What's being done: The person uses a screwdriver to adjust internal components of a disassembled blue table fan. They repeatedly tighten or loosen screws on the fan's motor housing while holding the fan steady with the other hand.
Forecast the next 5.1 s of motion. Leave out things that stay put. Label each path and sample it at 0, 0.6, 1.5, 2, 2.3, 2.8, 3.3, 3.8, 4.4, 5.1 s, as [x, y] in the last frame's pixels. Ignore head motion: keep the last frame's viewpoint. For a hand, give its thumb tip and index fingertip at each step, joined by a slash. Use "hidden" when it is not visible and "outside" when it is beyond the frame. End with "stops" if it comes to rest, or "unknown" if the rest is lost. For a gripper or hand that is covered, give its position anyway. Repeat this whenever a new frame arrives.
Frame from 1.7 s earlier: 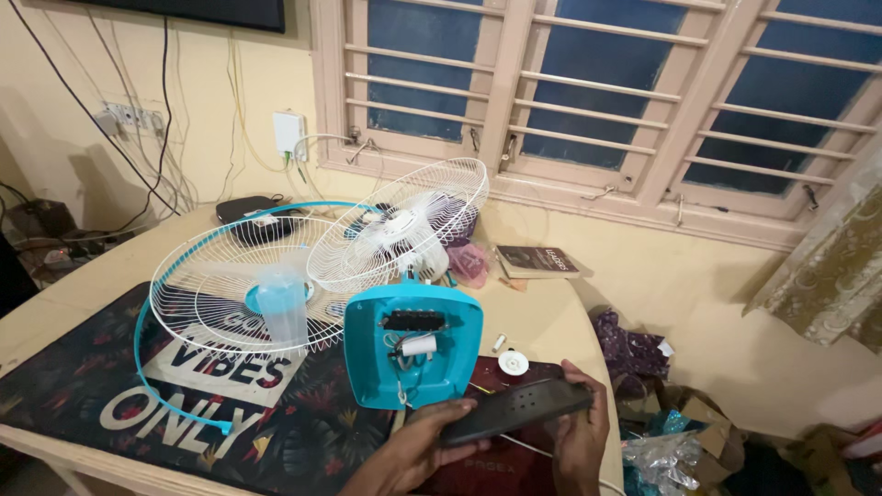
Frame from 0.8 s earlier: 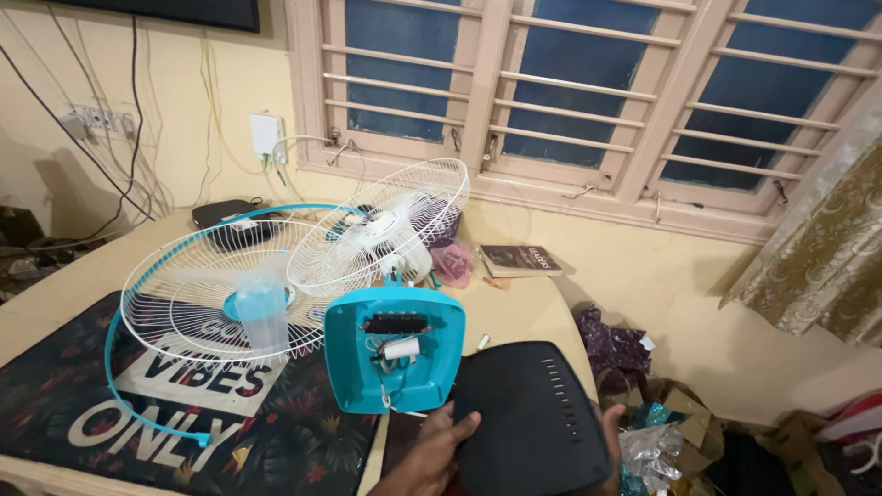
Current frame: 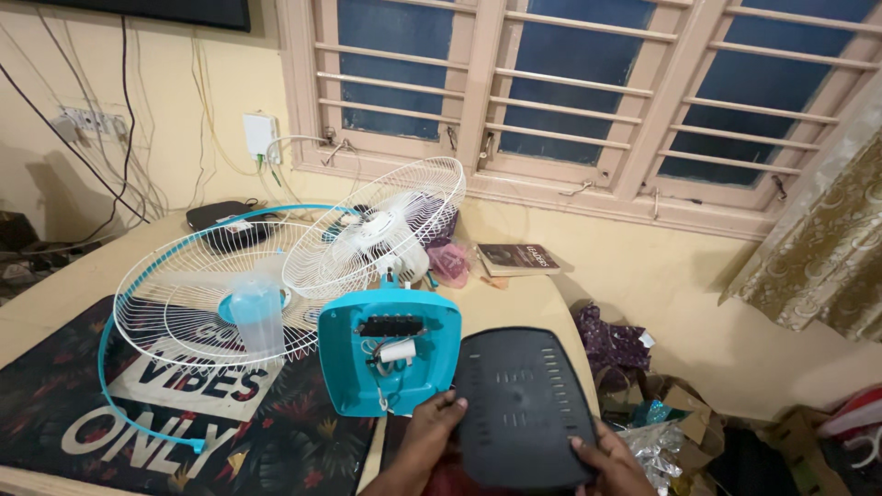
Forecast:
black plastic fan base cover: [524, 406] [549, 355] [517, 316] [507, 309] [523, 308] [521, 315] stops
left hand: [463, 402]/[465, 394] [424, 385]/[425, 377] [409, 390]/[407, 375] [407, 391]/[406, 376] [408, 393]/[406, 379] [407, 392]/[407, 377] [407, 391]/[406, 378] [408, 395]/[404, 375] [402, 390]/[399, 368] [396, 390]/[395, 369]
right hand: [575, 440]/[575, 415] [571, 383]/[571, 376] [524, 335]/[515, 330] [513, 335]/[510, 325] [529, 341]/[533, 331] [531, 350]/[536, 354] [532, 357]/[537, 350] [491, 368]/[493, 361] [479, 404]/[483, 392] [482, 391]/[484, 388]

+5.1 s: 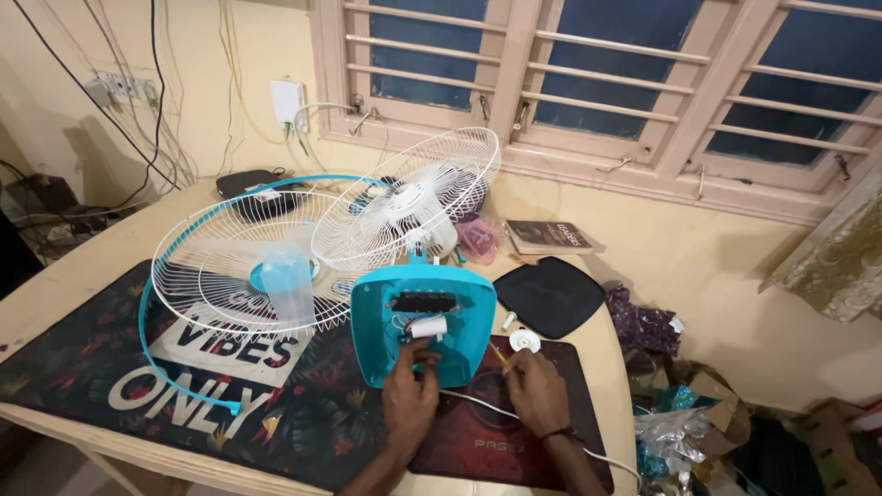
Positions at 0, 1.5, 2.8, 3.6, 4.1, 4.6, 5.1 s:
yellow-handled screwdriver: [504, 362] [508, 338] [474, 357] [469, 338] [465, 331] [465, 323] [470, 319]
left hand: [426, 364]/[425, 344] [447, 292]/[444, 267] [443, 318]/[428, 271] [445, 319]/[431, 265] [447, 317]/[426, 270] [448, 312]/[434, 259] [449, 308]/[436, 263]
right hand: [511, 369]/[512, 366] [501, 346]/[506, 339] [472, 365]/[475, 336] [471, 360]/[473, 330] [467, 359]/[467, 325] [469, 347]/[470, 322] [473, 343]/[474, 317]

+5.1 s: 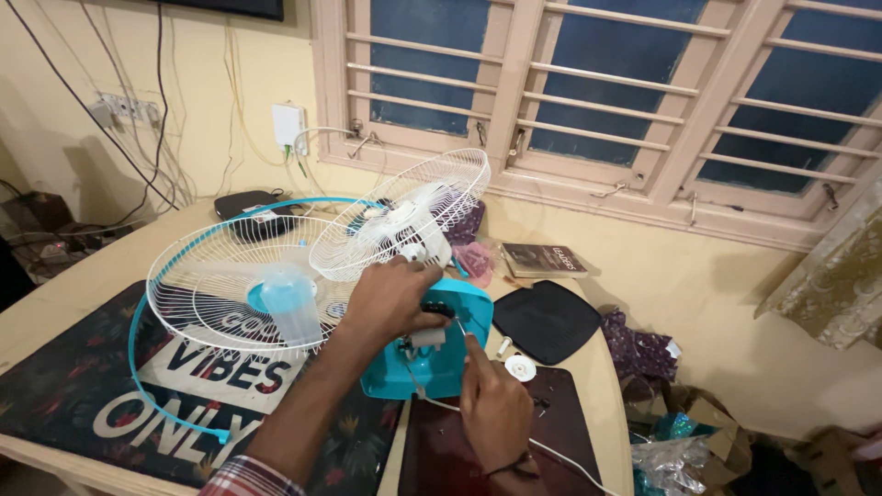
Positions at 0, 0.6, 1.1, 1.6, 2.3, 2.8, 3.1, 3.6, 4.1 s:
yellow-handled screwdriver: [466, 336] [465, 336] [465, 336] [465, 336] [473, 359] [475, 358] [467, 349] [469, 349] [467, 340]
right hand: [468, 361]/[470, 335] [468, 362]/[469, 334] [467, 364]/[471, 335] [466, 364]/[470, 335] [472, 379]/[465, 331] [468, 359]/[466, 333] [473, 354]/[455, 358] [467, 353]/[461, 337] [466, 359]/[467, 335]

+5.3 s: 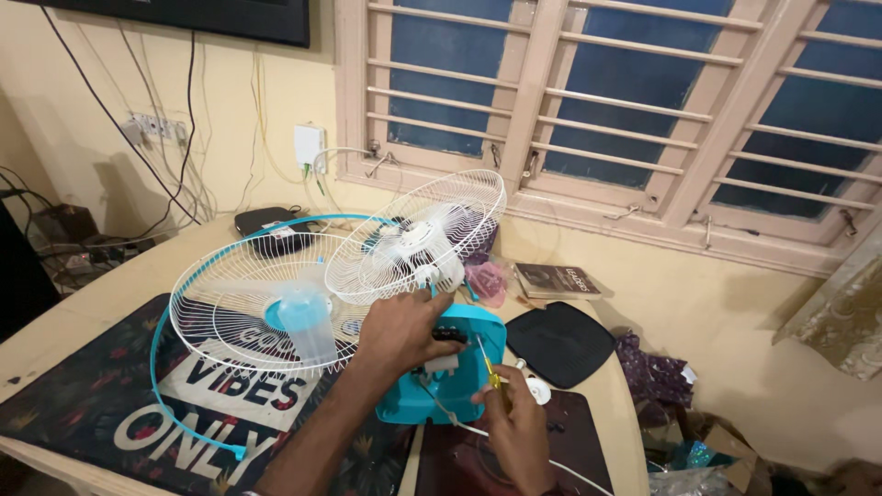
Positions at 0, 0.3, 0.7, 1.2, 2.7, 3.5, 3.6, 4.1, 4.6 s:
yellow-handled screwdriver: [492, 373] [485, 376] [481, 378] [482, 381] [482, 375] [479, 369] [476, 367] [478, 365] [477, 385]
right hand: [489, 389]/[489, 372] [487, 387]/[471, 372] [487, 387]/[469, 379] [485, 391]/[470, 379] [485, 381]/[469, 373] [479, 380]/[481, 366] [477, 383]/[482, 365] [481, 396]/[486, 363] [489, 389]/[464, 382]

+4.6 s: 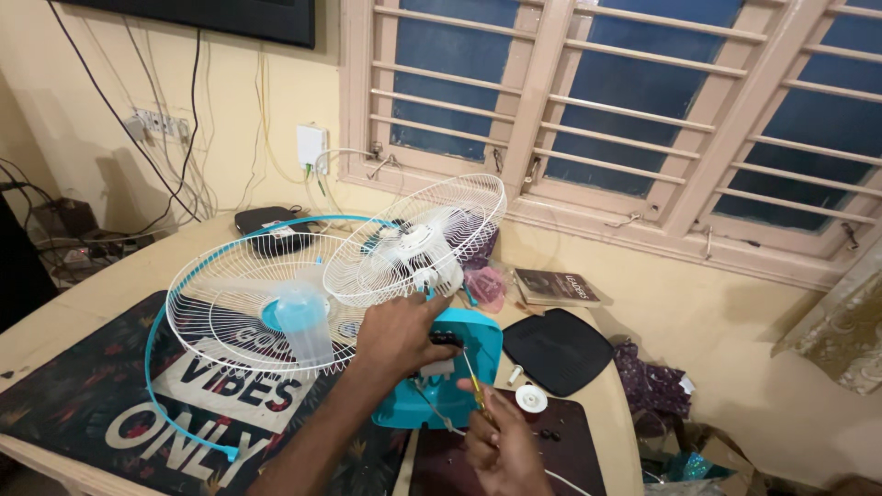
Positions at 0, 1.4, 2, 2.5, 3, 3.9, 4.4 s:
yellow-handled screwdriver: [477, 389] [478, 385] [479, 379] [482, 376] [477, 369] [478, 390] [478, 390]
right hand: [489, 393]/[463, 385] [491, 392]/[464, 384] [485, 386]/[468, 382] [484, 382]/[483, 373] [478, 398]/[485, 362] [487, 393]/[462, 390] [484, 391]/[462, 385]

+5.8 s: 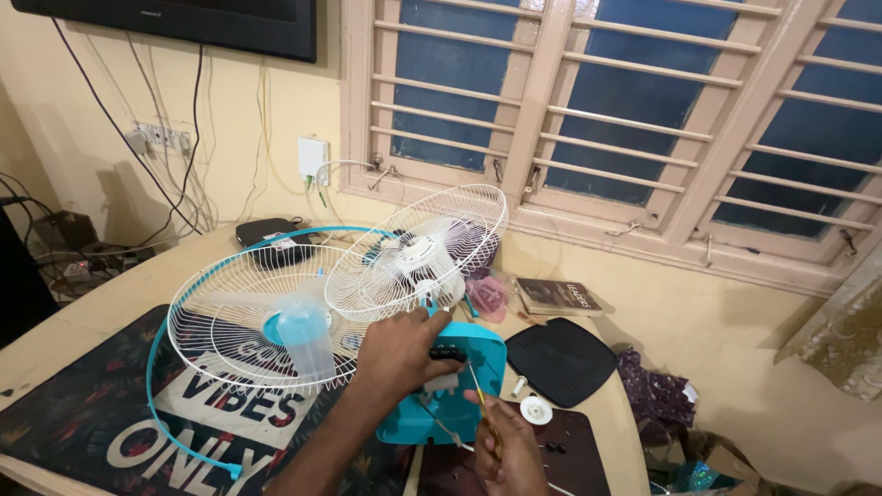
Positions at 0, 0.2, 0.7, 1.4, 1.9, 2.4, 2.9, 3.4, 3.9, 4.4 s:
left hand: [457, 370]/[445, 318] [458, 371]/[442, 324] [450, 374]/[446, 318] [451, 376]/[443, 320] [451, 373]/[442, 318] [452, 375]/[442, 321] [452, 372]/[439, 323] [451, 387]/[446, 319] [449, 384]/[443, 319] [451, 373]/[443, 320]
right hand: [491, 404]/[468, 396] [487, 399]/[467, 395] [485, 397]/[486, 388] [489, 407]/[494, 380] [496, 406]/[468, 394] [494, 403]/[466, 393] [494, 402]/[469, 391] [486, 399]/[472, 393] [478, 405]/[480, 377] [478, 415]/[480, 378]

